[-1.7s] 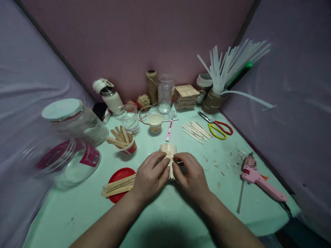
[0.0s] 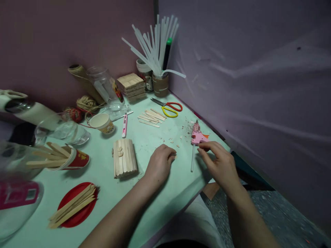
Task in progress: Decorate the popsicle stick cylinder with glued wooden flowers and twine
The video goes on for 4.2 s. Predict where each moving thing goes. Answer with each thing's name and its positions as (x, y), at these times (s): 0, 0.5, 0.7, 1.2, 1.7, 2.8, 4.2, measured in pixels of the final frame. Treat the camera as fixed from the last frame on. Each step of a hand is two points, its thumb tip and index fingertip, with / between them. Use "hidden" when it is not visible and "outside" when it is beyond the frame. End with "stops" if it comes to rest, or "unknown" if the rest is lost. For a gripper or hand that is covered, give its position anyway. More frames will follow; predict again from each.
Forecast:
small wooden petal piece: hidden (180, 160) (176, 164) (179, 162) (186, 158) (165, 161) (161, 167)
left hand: (173, 155)/(177, 155) (175, 158)/(179, 161) (172, 162)/(173, 161) (172, 158)/(174, 153) (169, 144)/(172, 146) (162, 160)/(162, 160) (159, 172)/(159, 174)
right hand: (200, 148)/(198, 148) (189, 156)/(187, 156) (179, 164)/(176, 167) (181, 161)/(179, 165) (189, 159)/(188, 161) (164, 158)/(166, 162) (163, 166)/(163, 171)

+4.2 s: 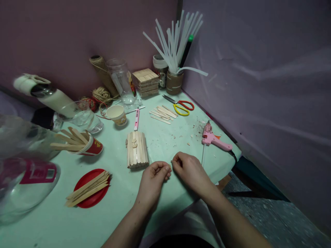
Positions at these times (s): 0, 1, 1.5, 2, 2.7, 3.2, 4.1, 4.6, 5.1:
pink hot glue gun: (212, 139) (212, 137) (214, 165) (203, 170) (202, 169) (202, 170) (201, 170) (203, 170) (223, 154)
right hand: (174, 161)/(174, 166) (213, 140)/(214, 135) (216, 171)/(205, 174) (207, 178)/(198, 182) (207, 178)/(199, 184) (207, 178)/(200, 186) (207, 177)/(200, 186) (208, 178)/(202, 185) (225, 162)/(219, 163)

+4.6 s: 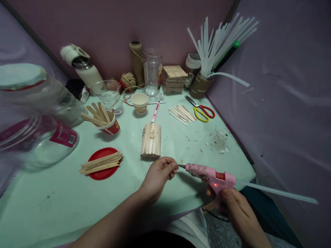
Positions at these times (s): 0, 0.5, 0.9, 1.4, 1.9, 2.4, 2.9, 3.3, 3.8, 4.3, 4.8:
pink hot glue gun: (215, 179) (241, 170) (229, 152) (230, 154) stops
right hand: (220, 188)/(208, 193) (242, 178)/(232, 177) (230, 156)/(232, 150) (183, 161)/(182, 162) (185, 164)/(183, 167) (184, 164)/(184, 169) stops

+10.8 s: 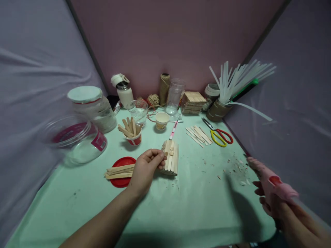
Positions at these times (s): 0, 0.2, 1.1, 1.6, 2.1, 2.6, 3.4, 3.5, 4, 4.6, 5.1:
pink hot glue gun: (272, 185) (245, 169) (191, 145) (187, 145) (188, 145) (188, 145) (188, 145) (188, 145) (187, 144) (189, 145) (192, 151)
small wooden petal piece: (168, 154) (171, 166) (177, 175) stops
small wooden petal piece: (166, 154) (170, 167) (176, 175) stops
left hand: (165, 153)/(163, 155) (167, 165)/(167, 167) (173, 176)/(176, 176) stops
right hand: (271, 192)/(257, 187) (243, 179)/(234, 176) (196, 149)/(197, 162) (193, 150)/(198, 164) (191, 148)/(197, 163) (190, 149)/(195, 162) (190, 148)/(196, 162) (190, 147)/(197, 162) (190, 148)/(198, 163) (191, 149)/(196, 162) (195, 153)/(197, 166)

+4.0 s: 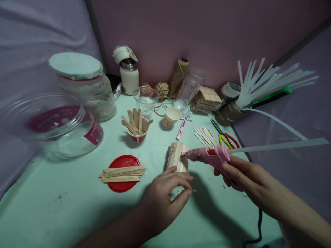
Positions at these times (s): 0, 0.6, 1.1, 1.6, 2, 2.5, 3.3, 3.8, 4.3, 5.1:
pink hot glue gun: (215, 157) (216, 158) (216, 165) (275, 186) (251, 192) (261, 202) stops
small wooden petal piece: (194, 190) (195, 190) (195, 191) (191, 183) (177, 163) (185, 156) (178, 153) (176, 150) (180, 154) (181, 154)
small wooden petal piece: (192, 189) (192, 190) (193, 190) (188, 183) (174, 161) (183, 156) (177, 154) (175, 150) (178, 153) (179, 154)
left hand: (189, 190)/(192, 192) (189, 189)/(192, 191) (189, 190)/(192, 192) (186, 182)/(189, 185) (179, 162)/(172, 160) (193, 161)/(180, 157) (182, 155)/(177, 155) (178, 152)/(175, 152) (176, 154)/(180, 151) (180, 155)/(183, 154)
right hand: (219, 163)/(220, 179) (220, 164)/(219, 178) (222, 169)/(217, 181) (273, 196)/(265, 186) (254, 200)/(254, 192) (200, 171)/(204, 164) (186, 155)/(184, 155) stops

